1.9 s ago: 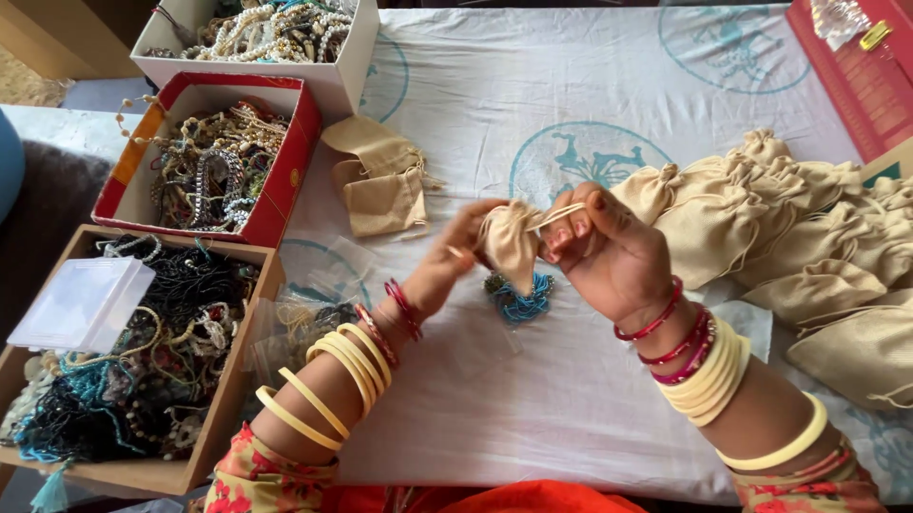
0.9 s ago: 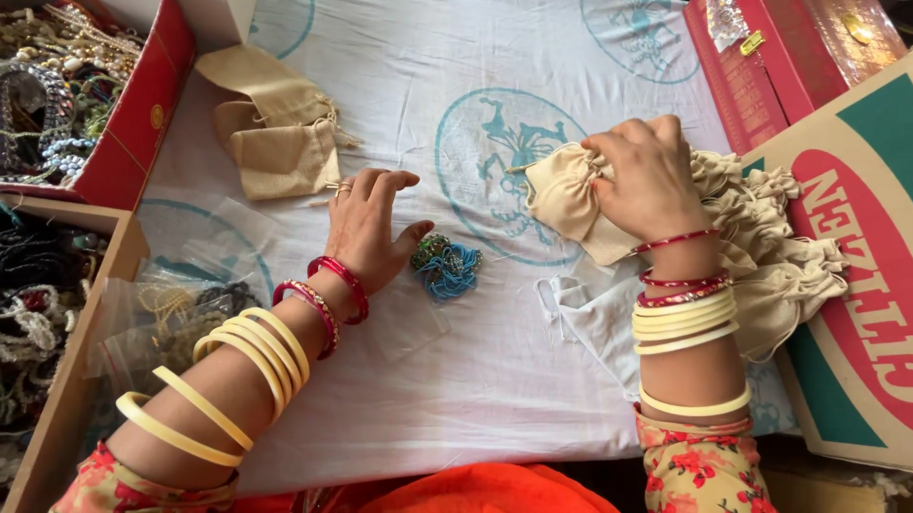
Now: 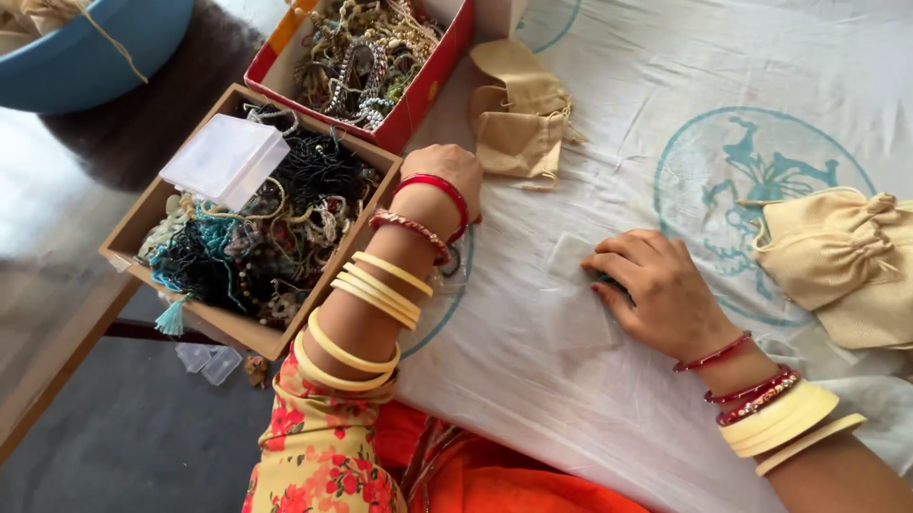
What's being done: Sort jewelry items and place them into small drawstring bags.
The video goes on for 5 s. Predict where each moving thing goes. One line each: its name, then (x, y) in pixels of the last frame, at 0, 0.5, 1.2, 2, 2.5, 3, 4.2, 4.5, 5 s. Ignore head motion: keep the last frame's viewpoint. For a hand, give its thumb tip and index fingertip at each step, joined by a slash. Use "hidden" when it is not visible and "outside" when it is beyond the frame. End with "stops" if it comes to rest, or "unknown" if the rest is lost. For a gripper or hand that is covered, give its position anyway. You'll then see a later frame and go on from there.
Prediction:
blue and green bead bundle: (606, 281) (605, 281) (645, 288) (652, 229) (474, 190) (447, 169) stops
beige drawstring pouch: (519, 144) (519, 144) (519, 144) (519, 144) (519, 144) (519, 144) (528, 127) (612, 141) (661, 197)
empty clear plastic bag: (578, 306) (578, 306) (581, 311) (454, 157) hidden hidden hidden hidden hidden
small empty clear plastic bag: (474, 131) (460, 99) (446, 123) stops
left hand: (474, 211)/(459, 186) (466, 120)/(465, 122) (579, 322)/(587, 282) (553, 165)/(544, 168) (677, 340)/(663, 332) (682, 344)/(669, 336) (570, 180)/(564, 147) (589, 178)/(588, 160) (634, 224)/(629, 217)
right hand: (597, 289)/(588, 265) (597, 289)/(592, 267) (637, 319)/(624, 252) (655, 217)/(640, 193) (483, 193)/(467, 157) (454, 202)/(442, 174) (643, 227)/(639, 217) (643, 229)/(650, 205) (640, 223)/(670, 182)

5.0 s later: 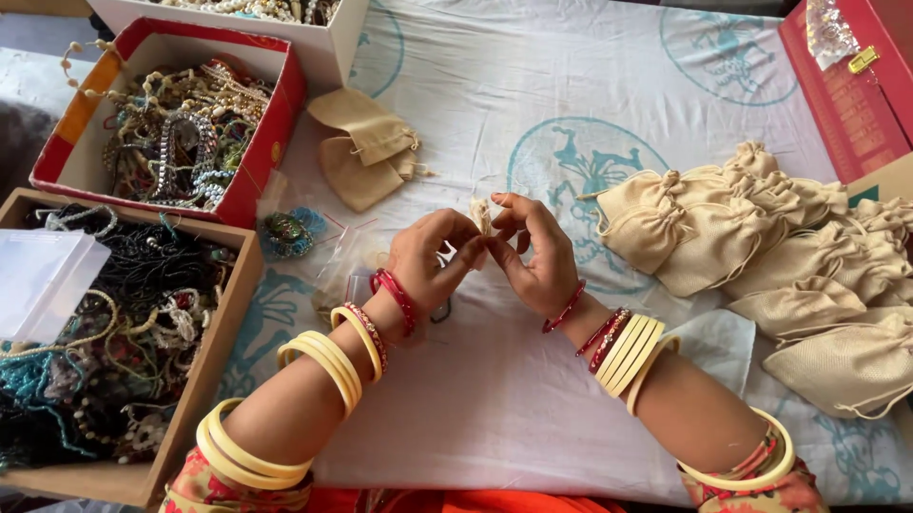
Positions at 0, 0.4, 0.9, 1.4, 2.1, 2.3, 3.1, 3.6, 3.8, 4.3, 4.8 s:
beige drawstring pouch: (479, 225) (483, 233) (470, 230) (466, 219) (393, 173) (376, 170) (445, 212) (482, 245) (479, 261) (479, 253) (482, 261)
clear packet of pale brown jewelry: (403, 314) (403, 314) (403, 314) (403, 314) (403, 314) (403, 314) (495, 304) (518, 233) (512, 249) (496, 240) (492, 250)
left hand: (480, 243)/(474, 236) (481, 244)/(470, 236) (475, 242)/(460, 234) (486, 254)/(472, 208) (436, 184)/(395, 146) (417, 177)/(365, 137) (473, 231)/(442, 174) (491, 273)/(475, 190) (481, 280)/(482, 195) (478, 245)/(478, 194) (494, 270)/(468, 178)
right hand: (486, 240)/(498, 197) (497, 235)/(492, 208) (494, 241)/(492, 231) (478, 262)/(485, 231) (466, 270)/(466, 237) (428, 339)/(406, 292) (491, 313)/(484, 291) (508, 231)/(523, 202) (501, 252)/(510, 227) (496, 254)/(510, 247) (492, 255)/(503, 258)

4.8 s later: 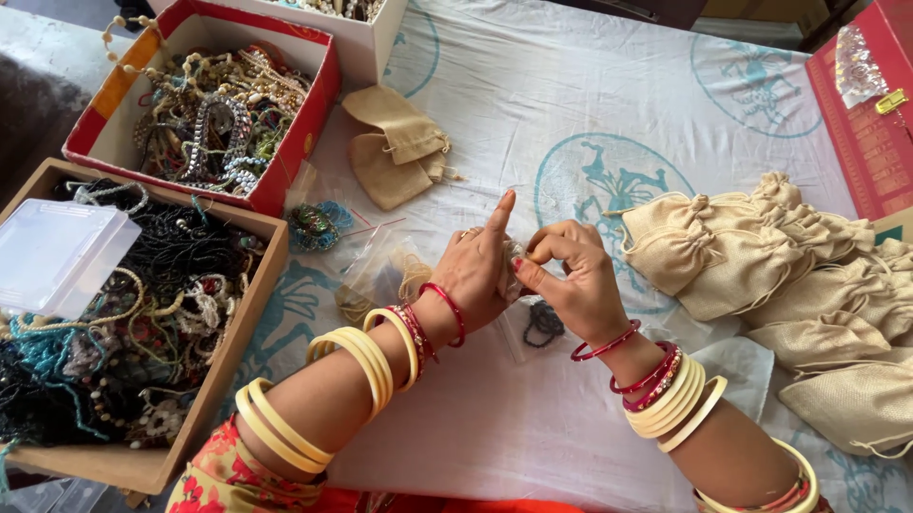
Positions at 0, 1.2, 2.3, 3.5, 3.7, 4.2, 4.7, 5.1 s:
beige drawstring pouch: (509, 271) (509, 288) (511, 281) (504, 302) (514, 306) (521, 298) (518, 280) (507, 262)
clear packet of pale brown jewelry: (516, 261) (513, 294) (511, 234) (507, 269) hidden hidden hidden hidden
left hand: (517, 281)/(500, 188) (532, 314)/(526, 209) (523, 269)/(537, 258) (528, 299)/(538, 260) (527, 304)/(538, 244) (520, 297)/(524, 228) (502, 250)/(507, 238) (476, 220)/(485, 221)
right hand: (519, 266)/(529, 269) (523, 298)/(519, 280) (532, 272)/(547, 230) (523, 291)/(527, 278) (531, 281)/(533, 277) (538, 281)/(541, 273) (530, 279)/(537, 260) (539, 265)/(554, 267)

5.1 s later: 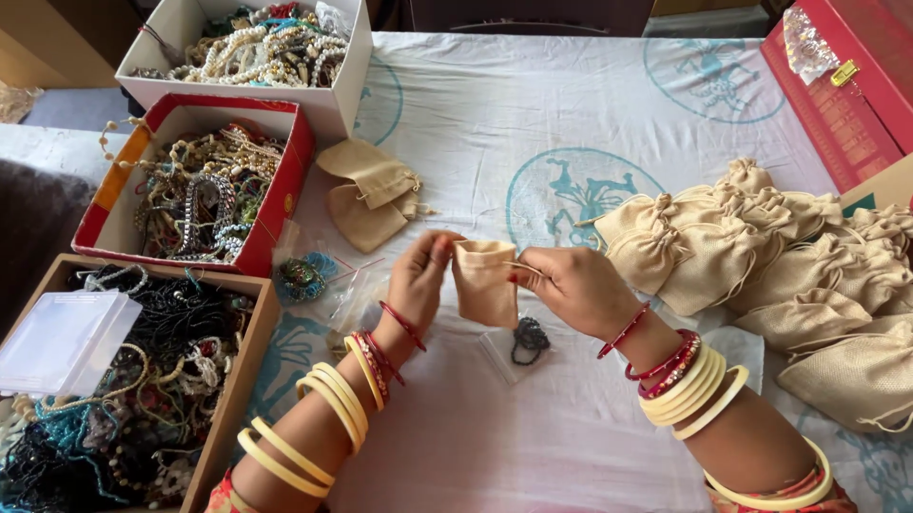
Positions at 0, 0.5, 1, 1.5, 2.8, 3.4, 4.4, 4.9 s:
beige drawstring pouch: (485, 281) (457, 316) (494, 304) (531, 275) (601, 232) stops
beige drawstring pouch: (367, 171) (367, 171) (367, 171) (367, 171) (367, 171) (362, 179) (450, 251) (450, 251)
clear packet of black beads: (524, 343) (524, 343) (524, 343) (524, 343) (494, 325) (485, 315) (490, 303) (486, 283)
clear packet of cream beads: hidden hidden hidden hidden (394, 330) (435, 358) stops
left hand: (451, 244)/(461, 244) (429, 233)/(434, 222) (497, 331)/(505, 292) (508, 311)/(470, 230) (391, 317)/(392, 292) (355, 234)/(375, 190) (481, 304)/(476, 291) (481, 286)/(478, 280)
right hand: (514, 279)/(530, 278) (540, 346)/(560, 360) (535, 295)/(528, 301) (540, 272)/(541, 245) (487, 329)/(493, 305) (479, 313)/(483, 291) (500, 312)/(494, 295) (505, 289)/(504, 292)

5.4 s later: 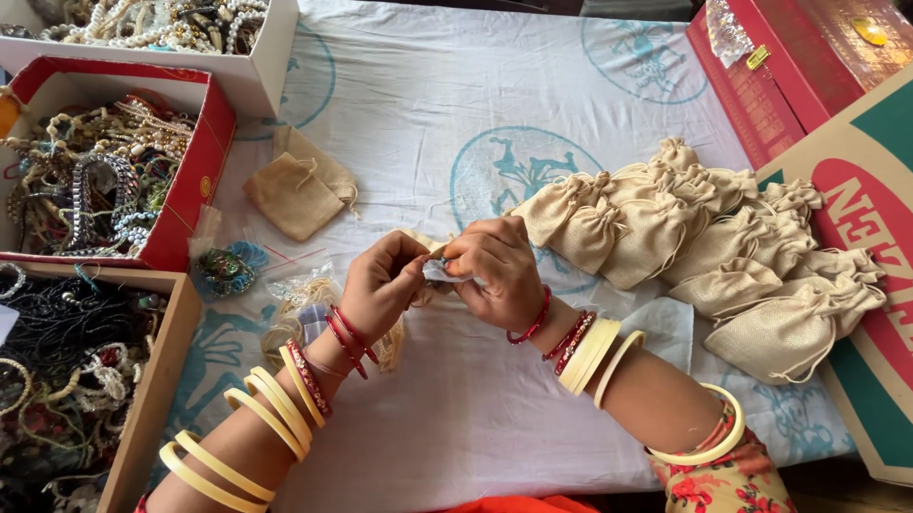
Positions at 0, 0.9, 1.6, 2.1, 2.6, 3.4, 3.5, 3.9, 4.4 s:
beige drawstring pouch: (425, 256) (427, 288) (425, 259) (426, 262) (405, 255) (397, 296) (415, 288) (510, 174) (617, 163)
clear packet of cream beads: (388, 343) (388, 343) (388, 343) (388, 343) (388, 343) (388, 343) (388, 343) (388, 343) (392, 361)
left hand: (422, 258)/(427, 262) (458, 303)/(457, 253) (417, 251)/(423, 231) (378, 227)/(380, 224) (344, 214)/(360, 212) (380, 293)/(416, 226) (422, 329)/(444, 245) (440, 284)/(402, 206) (428, 350)/(427, 316)
right hand: (450, 269)/(457, 271) (462, 284)/(441, 278) (452, 261)/(452, 246) (466, 266)/(449, 231) (477, 250)/(479, 261) (488, 303)/(502, 315) (478, 280)/(483, 281) (548, 183)/(554, 153) (635, 154)/(655, 133)

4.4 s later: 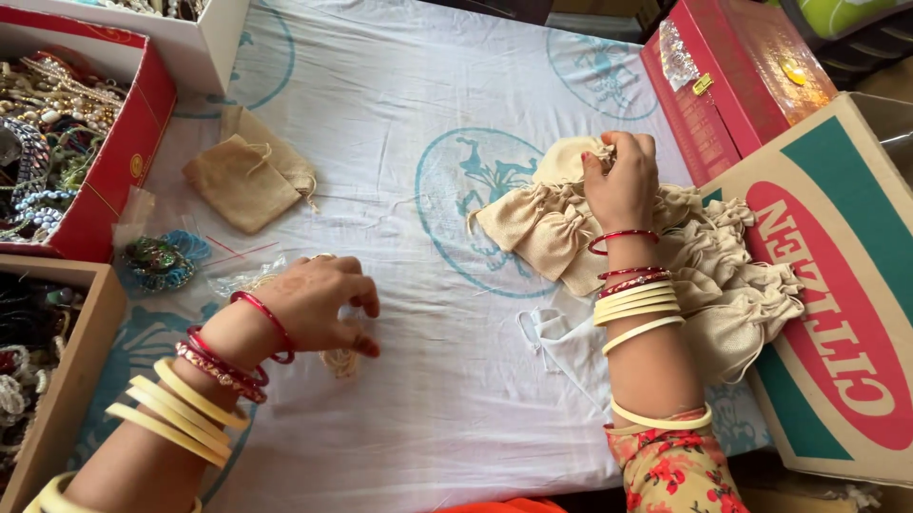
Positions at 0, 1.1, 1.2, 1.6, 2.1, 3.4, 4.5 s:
beige drawstring pouch: (240, 182) (220, 174) (223, 171) (320, 186) (360, 246) (383, 273) (393, 271)
clear packet of cream beads: (341, 358) (344, 297) (352, 302) (396, 261) (412, 260) (407, 255) (401, 264)
left hand: (379, 345)/(377, 309) (249, 201)/(231, 161) (249, 207)/(233, 173) (321, 230)/(310, 220) (337, 233)/(330, 189) (375, 256)/(365, 209) (387, 257)/(367, 218)
right hand: (587, 155)/(607, 136) (371, 344)/(344, 301) (371, 337)/(358, 296) (420, 264)/(386, 237) (412, 308)/(392, 246) (414, 257)/(412, 243) (411, 264)/(405, 265)

